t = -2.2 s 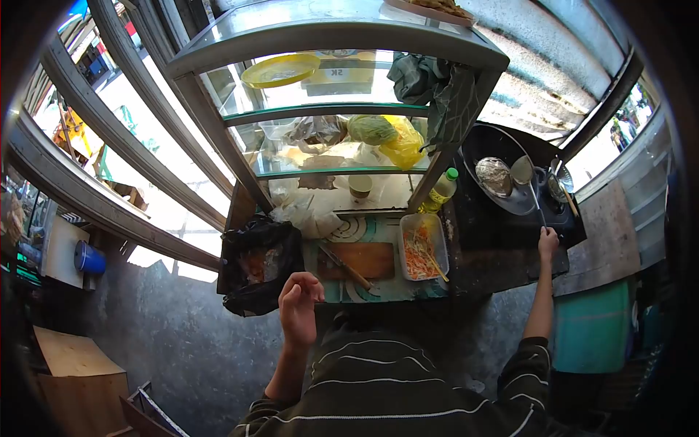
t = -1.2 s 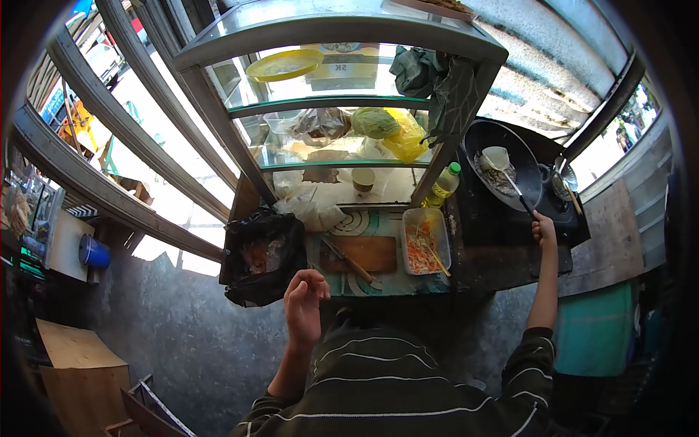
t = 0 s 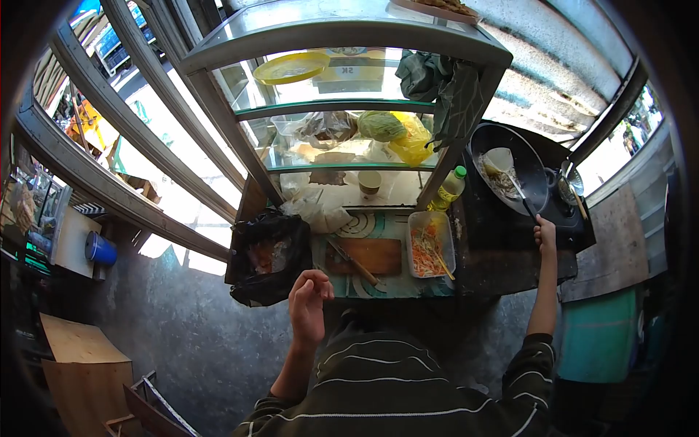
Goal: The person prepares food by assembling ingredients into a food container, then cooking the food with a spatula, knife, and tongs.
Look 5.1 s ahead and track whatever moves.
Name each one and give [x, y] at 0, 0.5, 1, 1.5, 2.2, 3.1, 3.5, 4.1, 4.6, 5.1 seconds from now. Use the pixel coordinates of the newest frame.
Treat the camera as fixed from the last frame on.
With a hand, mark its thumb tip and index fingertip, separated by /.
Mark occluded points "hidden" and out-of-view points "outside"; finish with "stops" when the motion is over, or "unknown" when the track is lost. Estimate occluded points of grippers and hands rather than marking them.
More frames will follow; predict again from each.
wooden-handled knife: [354, 263] [354, 263] [354, 263] [345, 259] [338, 270] [332, 255] stops
yellow-handled mixing utensil: [440, 261] [440, 261] [440, 261] [440, 261] [440, 261] [450, 254] [454, 251] [445, 247] [431, 257] [443, 266]
left hand: [307, 281]/[324, 279] [310, 284]/[326, 281] [362, 274]/[354, 275] [362, 277]/[358, 286] [333, 298]/[328, 302] [419, 252]/[407, 246] [417, 259]/[409, 243] [398, 252]/[402, 250] [407, 249]/[399, 232] [406, 246]/[400, 229]
right hand: [537, 214]/[538, 220] [540, 221]/[545, 210] [502, 240]/[510, 227] [452, 257]/[449, 261] [444, 264]/[450, 260] [454, 240]/[449, 231] [464, 267]/[463, 264] [452, 264]/[448, 257] [448, 274]/[440, 262] [454, 284]/[451, 278]

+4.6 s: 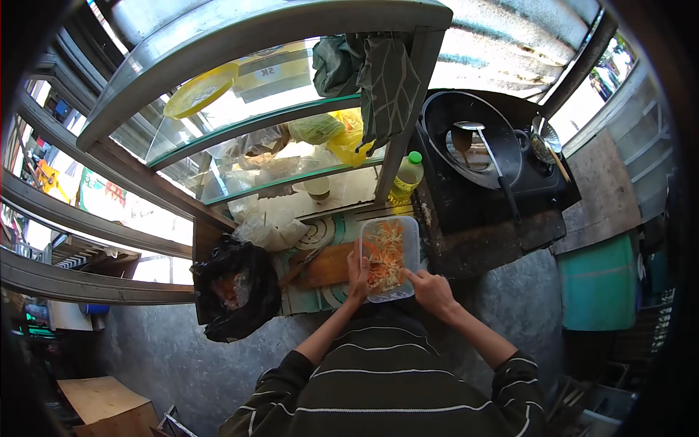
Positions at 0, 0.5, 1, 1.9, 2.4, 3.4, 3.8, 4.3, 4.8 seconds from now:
clear plastic container of shredded vegetables: [389, 258] [388, 256] [390, 253] [353, 259] stops
clear plastic bag of flour: [262, 231] [262, 231] [262, 231] [262, 231] [271, 224] [271, 230] [300, 251] [303, 243] [310, 251]
yellow-handled mixing utensil: [393, 267] [410, 270] [408, 262] [373, 259] hidden hidden hidden hidden hidden
left hand: [367, 259]/[357, 240] [366, 256]/[356, 237] [361, 254]/[364, 251] [331, 257]/[321, 254] [257, 225]/[248, 219] [250, 230]/[254, 228] [282, 248]/[280, 242] [315, 256]/[271, 237] [307, 266]/[283, 248]
right hand: [417, 278]/[406, 267] [427, 286]/[423, 278] [427, 272]/[422, 263] [387, 259]/[387, 245] [268, 222]/[270, 212] [271, 234]/[278, 233] [305, 240]/[308, 246] [317, 229]/[315, 242] [342, 236]/[331, 249]

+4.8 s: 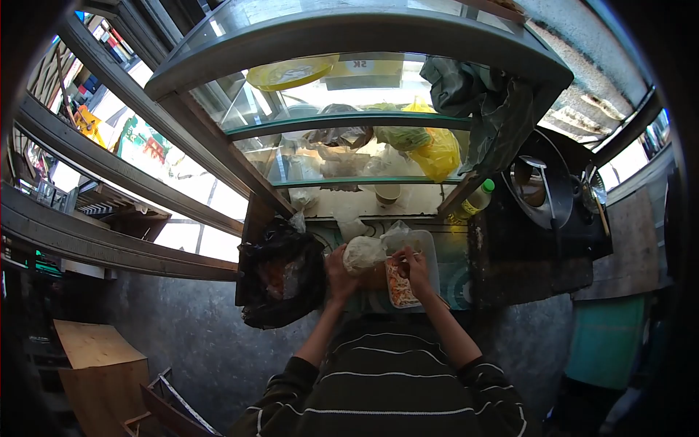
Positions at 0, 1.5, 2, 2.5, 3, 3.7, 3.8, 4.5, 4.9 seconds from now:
clear plastic bag of flour: [365, 252] [377, 263] [379, 262] [380, 264] [380, 266] [377, 266] [376, 266] [376, 263] [370, 260]
white plastic spoon: hidden [420, 281] [422, 267] [418, 269] [414, 271] [428, 271] [424, 273] [412, 268] hidden
left hand: [365, 268]/[346, 246] [367, 275]/[359, 252] [370, 274]/[361, 250] [375, 278]/[363, 254] [375, 278]/[363, 255] [372, 276]/[361, 254] stops
right hand: [409, 246]/[395, 257] [434, 294]/[432, 291] [447, 277]/[437, 280] [422, 266]/[412, 275] [437, 264]/[423, 277] [459, 276]/[446, 283] [446, 284]/[440, 287] [424, 282]/[420, 279] [400, 268]/[399, 264]

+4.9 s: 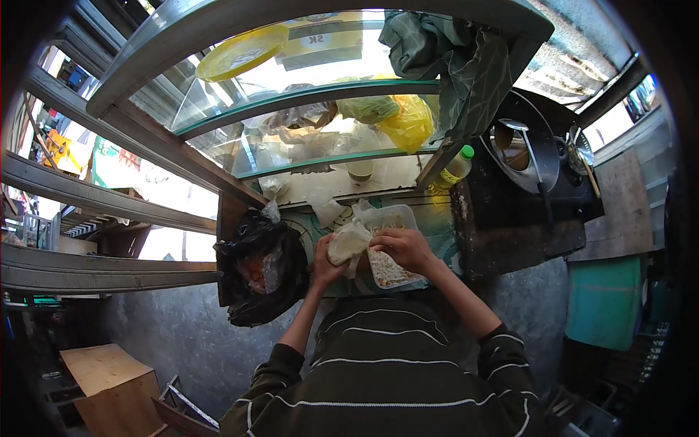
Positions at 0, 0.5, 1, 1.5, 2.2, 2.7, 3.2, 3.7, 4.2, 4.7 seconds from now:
white plastic spoon: hidden hidden hidden [390, 242] [404, 246] [414, 255] [410, 254] [404, 253] [399, 252] [416, 251]
right hand: [379, 250]/[377, 245] [388, 250]/[387, 246] [393, 251]/[391, 246] [406, 237]/[396, 245] [432, 236]/[418, 249] [437, 260]/[427, 264] [426, 268]/[421, 266] [400, 255]/[396, 255] [419, 243]/[405, 254] [445, 247]/[430, 256]

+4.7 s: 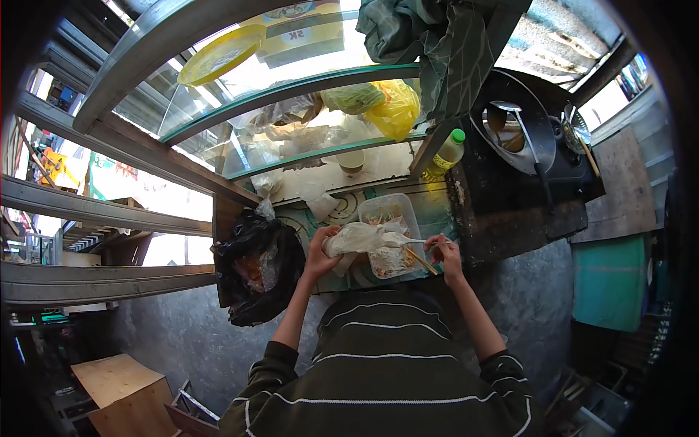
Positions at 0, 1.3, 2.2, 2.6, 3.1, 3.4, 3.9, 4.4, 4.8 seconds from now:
clear plastic bag of flour: [357, 238] [381, 242] [326, 239] [325, 230] [352, 231] [351, 230] [342, 234] [341, 240] [343, 243]
white plastic spoon: [412, 240] hidden [406, 254] [399, 253] [401, 246] [402, 244] [415, 250] stops
left hand: [343, 252]/[338, 228] [372, 231]/[373, 219] [314, 240]/[318, 230] [314, 232]/[316, 219] [342, 225]/[341, 217] [345, 225]/[341, 218] [339, 228]/[335, 225] [337, 234]/[332, 231] [332, 233]/[327, 231]
right hand: [441, 234]/[427, 245] [415, 262]/[413, 261] [413, 264]/[411, 263] [417, 250]/[409, 253] [413, 249]/[407, 251] [425, 246]/[414, 251] [414, 245]/[417, 227] [367, 247]/[365, 244] [370, 257]/[367, 251]

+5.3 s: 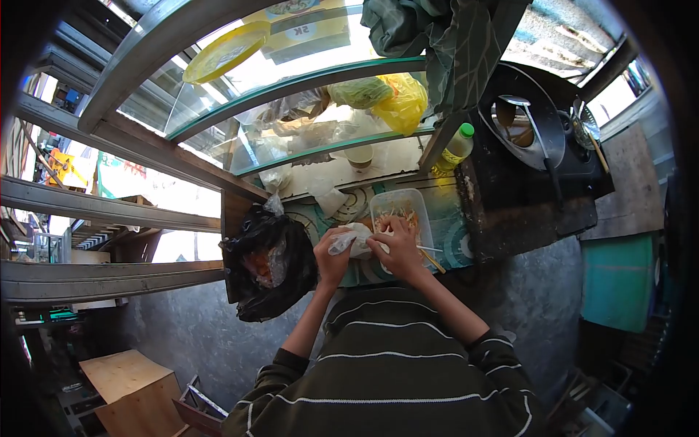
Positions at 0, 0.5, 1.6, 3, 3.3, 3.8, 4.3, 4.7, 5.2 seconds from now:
white plastic spoon: [429, 248] hidden [418, 238] [411, 236] [413, 245] [407, 246] [412, 242] [400, 230] [385, 232]
right hand: [370, 247]/[373, 241] [399, 241]/[407, 225] [450, 232]/[438, 236] [448, 231]/[437, 235] [440, 237]/[431, 242] [427, 243]/[421, 248] [445, 235]/[434, 239] [441, 222]/[430, 226] [404, 228]/[397, 232]

